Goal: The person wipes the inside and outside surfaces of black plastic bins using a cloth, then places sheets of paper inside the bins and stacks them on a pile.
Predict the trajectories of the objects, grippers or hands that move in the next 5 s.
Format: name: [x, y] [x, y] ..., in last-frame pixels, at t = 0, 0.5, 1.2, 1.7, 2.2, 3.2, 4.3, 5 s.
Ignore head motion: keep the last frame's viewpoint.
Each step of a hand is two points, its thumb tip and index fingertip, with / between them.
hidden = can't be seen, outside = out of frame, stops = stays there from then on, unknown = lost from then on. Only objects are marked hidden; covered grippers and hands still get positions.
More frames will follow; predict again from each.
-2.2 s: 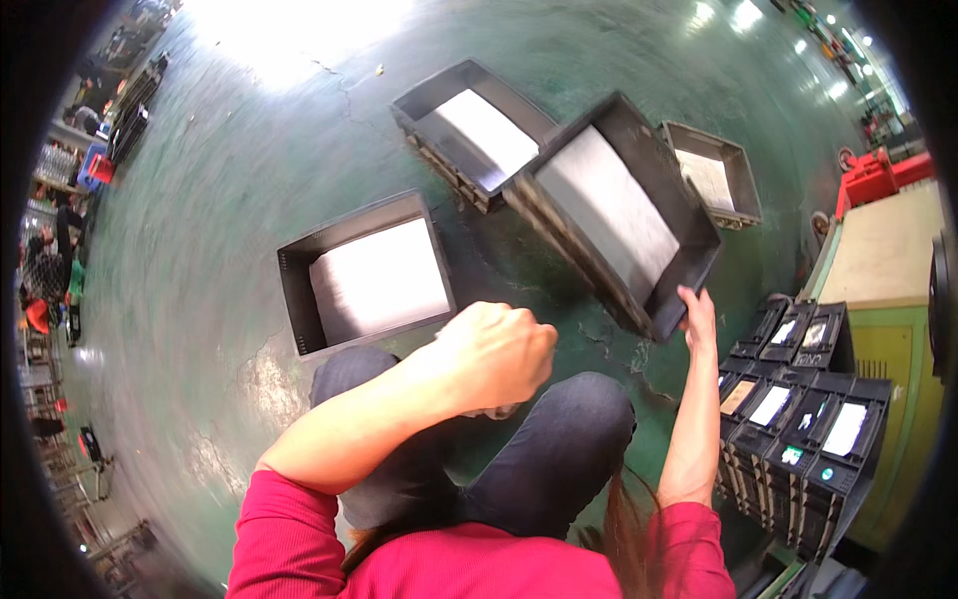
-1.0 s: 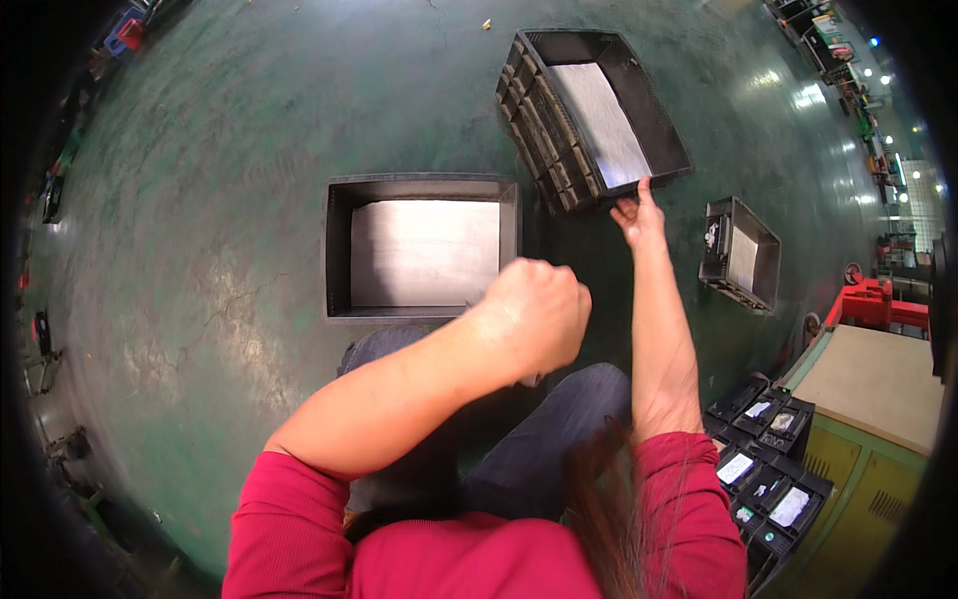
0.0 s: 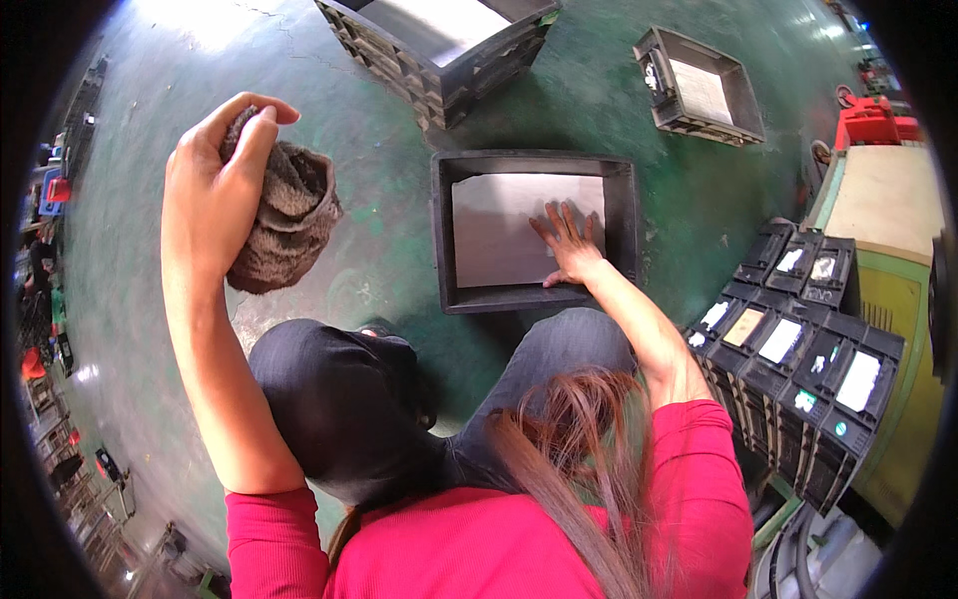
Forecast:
black plastic bin: [534, 231] [534, 231] [534, 231] [534, 231] [534, 231] [547, 235] [604, 174] [660, 218]
gray-brown cloth: [281, 210] [301, 211] [250, 242] [214, 456] [259, 427] [345, 386] [488, 315] [603, 289]
white paper sheet: [527, 229] [520, 193] [703, 77] [728, 83] [746, 215] stops
gray plastic bin with paper scraps: [699, 87] [699, 87] [699, 87] [699, 87] [733, 148] [732, 254] stops
left hand: [265, 117]/[277, 119] [288, 113]/[299, 119] [227, 150]/[236, 156] [151, 391]/[165, 399] [196, 342]/[210, 345] [285, 278]/[302, 277] [546, 176]/[497, 232] [672, 214]/[690, 159]
right hand: [551, 286]/[536, 220] [577, 228]/[575, 225] [715, 116]/[713, 108] [669, 100]/[682, 94] [742, 184]/[748, 180] [599, 308]/[614, 300] [680, 225]/[657, 218] [653, 80]/[641, 94]

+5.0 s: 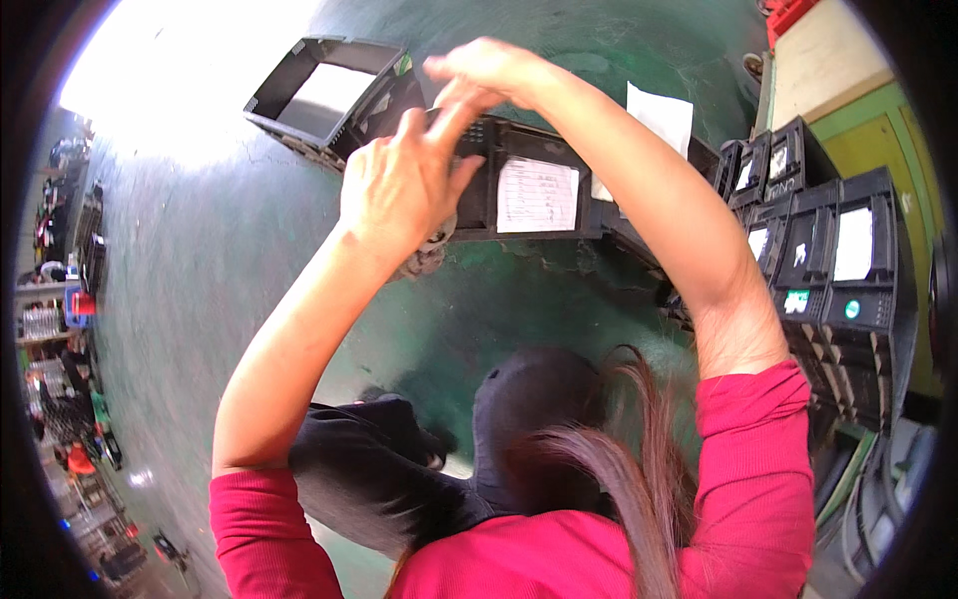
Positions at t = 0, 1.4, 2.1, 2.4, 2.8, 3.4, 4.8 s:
black plastic bin: [516, 180] [424, 222] [429, 223] [423, 224] [422, 223] [430, 221] [471, 249]
gray-brown cloth: [428, 252] [328, 309] [320, 311] [315, 312] [316, 321] [461, 345] [518, 96]
white paper label: hidden [432, 228] [417, 256] [500, 215] [684, 168] [639, 207] hidden
left hand: [465, 163]/[454, 112] [340, 232]/[337, 225] [358, 226]/[365, 189] [352, 229]/[352, 190] [349, 263]/[334, 229] [491, 309]/[475, 303] [397, 198]/[354, 180]
right hand: [426, 73]/[439, 88] [453, 181]/[463, 177] [456, 258]/[465, 252] [546, 170]/[550, 165] [708, 164]/[708, 155] [512, 244]/[532, 228] outside

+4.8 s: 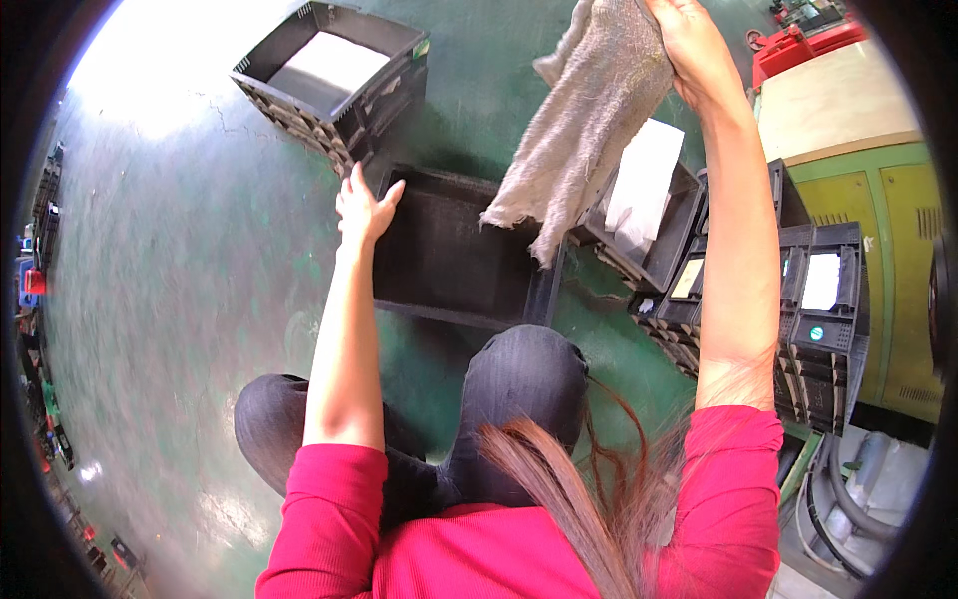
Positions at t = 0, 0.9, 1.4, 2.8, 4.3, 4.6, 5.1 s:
black plastic bin: [464, 247] [474, 259] [479, 259] [480, 255] [486, 257] [483, 256] [486, 239]
gray-brown cloth: [587, 120] [490, 241] [443, 224] [433, 244] [437, 300] [450, 231] [403, 282]
left hand: [402, 188]/[356, 162] [386, 240]/[374, 220] [397, 238]/[380, 220] [397, 230]/[385, 219] [400, 230]/[387, 213] [399, 235]/[385, 221] [392, 248]/[407, 249]
right hand: outside [505, 255]/[498, 238] [443, 251]/[440, 241] [426, 275]/[418, 262] [448, 314]/[443, 312] [462, 239]/[460, 234] [410, 295]/[404, 279]

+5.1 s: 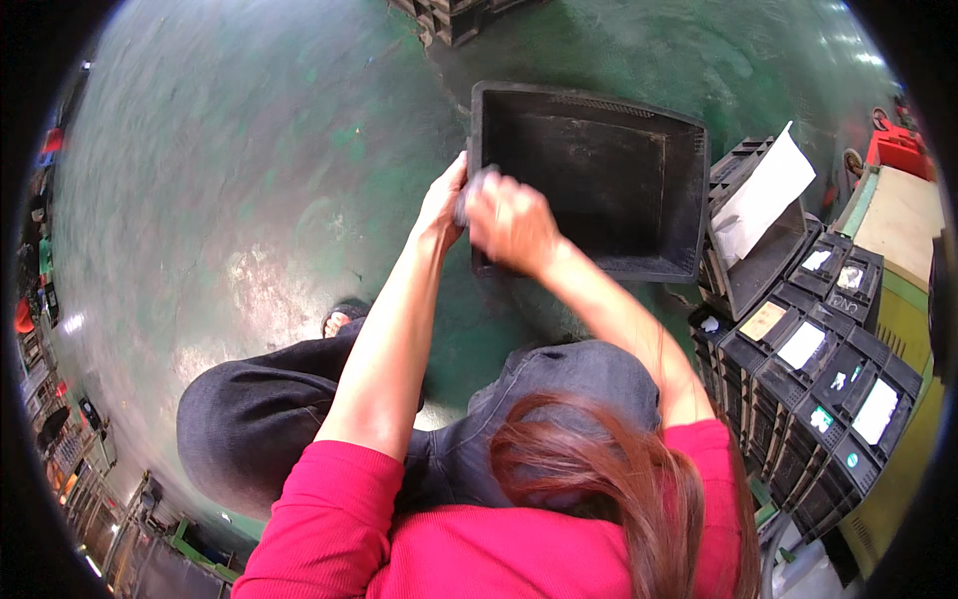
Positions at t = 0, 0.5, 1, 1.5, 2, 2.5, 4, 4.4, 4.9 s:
gray-brown cloth: [473, 201] [480, 228] [527, 105] [508, 85] [717, 144] [680, 157] [622, 252] [646, 180] [619, 167]
left hand: [467, 152]/[485, 158] [468, 162]/[478, 153] [500, 157]/[471, 133] [492, 165]/[474, 122] [494, 165]/[473, 122] [467, 159]/[444, 122] [499, 159]/[482, 115] stops
right hand: [476, 219]/[476, 198] [480, 248]/[478, 227] [550, 83]/[557, 74] [524, 87]/[535, 87] [730, 117]/[734, 113] [677, 176]/[683, 160] [635, 265]/[637, 260] [662, 205]/[664, 206] [637, 167]/[639, 161]

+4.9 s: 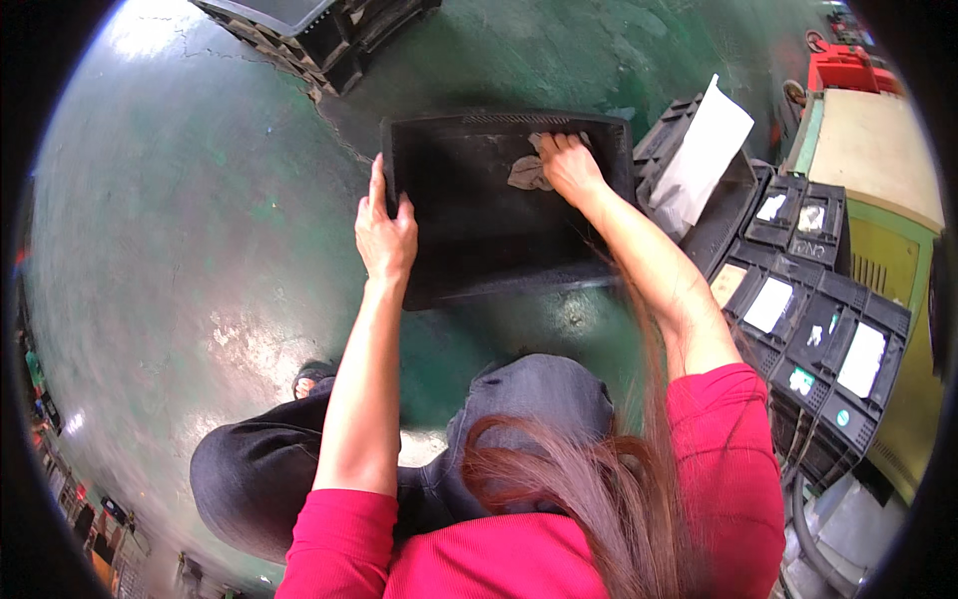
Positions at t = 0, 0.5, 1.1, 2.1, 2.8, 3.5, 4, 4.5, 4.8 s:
black plastic bin: [506, 207] [499, 212] [500, 205] [495, 192] [518, 183] [596, 261] stops
gray-brown cloth: [533, 168] [545, 195] [547, 150] [462, 134] [416, 231] [344, 284] [367, 402] [314, 453] [296, 458]
white paper sheet: [702, 154] [702, 154] [702, 154] [702, 154] [702, 154] [722, 138] [589, 150] [531, 196] [506, 185]
left hand: [402, 199]/[376, 160] [400, 199]/[372, 160] [400, 191]/[380, 162] [391, 187]/[368, 165] [396, 169]/[362, 147] [375, 203]/[346, 218] [372, 350]/[361, 330] [303, 404]/[300, 376] [284, 414]/[276, 386]
right hand: [551, 163]/[554, 155] [566, 199]/[567, 192] [550, 157]/[560, 152] [458, 129]/[480, 123] [439, 250]/[435, 245] [670, 164]/[681, 155] [564, 214]/[538, 188] [501, 218]/[512, 168] [505, 237]/[476, 197]

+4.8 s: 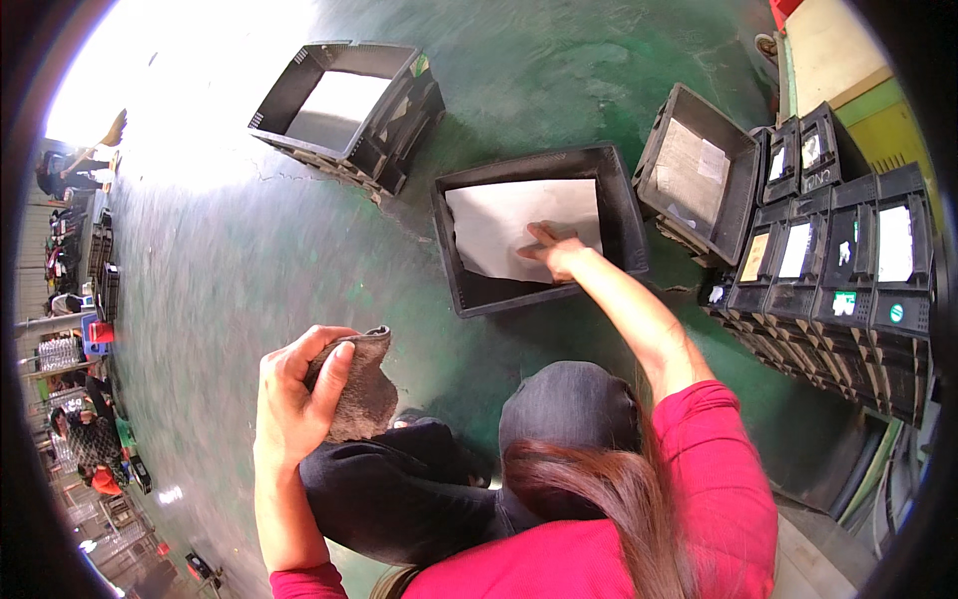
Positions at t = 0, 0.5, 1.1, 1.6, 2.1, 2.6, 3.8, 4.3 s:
black plastic bin: [539, 231] [539, 231] [516, 227] [520, 236] [319, 88] [281, 99] [311, 74] [311, 74]
gray-brown cloth: [356, 386] [346, 381] [354, 339] [368, 331] [411, 312] [331, 327] [455, 248] [421, 253]
white paper sheet: [524, 228] [530, 236] [309, 79] stops
black plastic bin: [900, 262] [900, 262] [900, 262] [900, 262] [900, 262] [900, 262] [921, 293] hidden
left hand: [351, 348]/[350, 341] [339, 340]/[341, 336] [354, 287]/[355, 283] [378, 267]/[376, 263] [394, 210]/[385, 227] [361, 234]/[360, 253] [462, 168]/[448, 176] [394, 157]/[389, 169]
right hand: [555, 279]/[523, 252] [530, 272]/[530, 213] [630, 228]/[648, 200] [623, 270]/[624, 262] [500, 87]/[503, 97] [375, 60]/[384, 69] [916, 288]/[923, 286] unknown

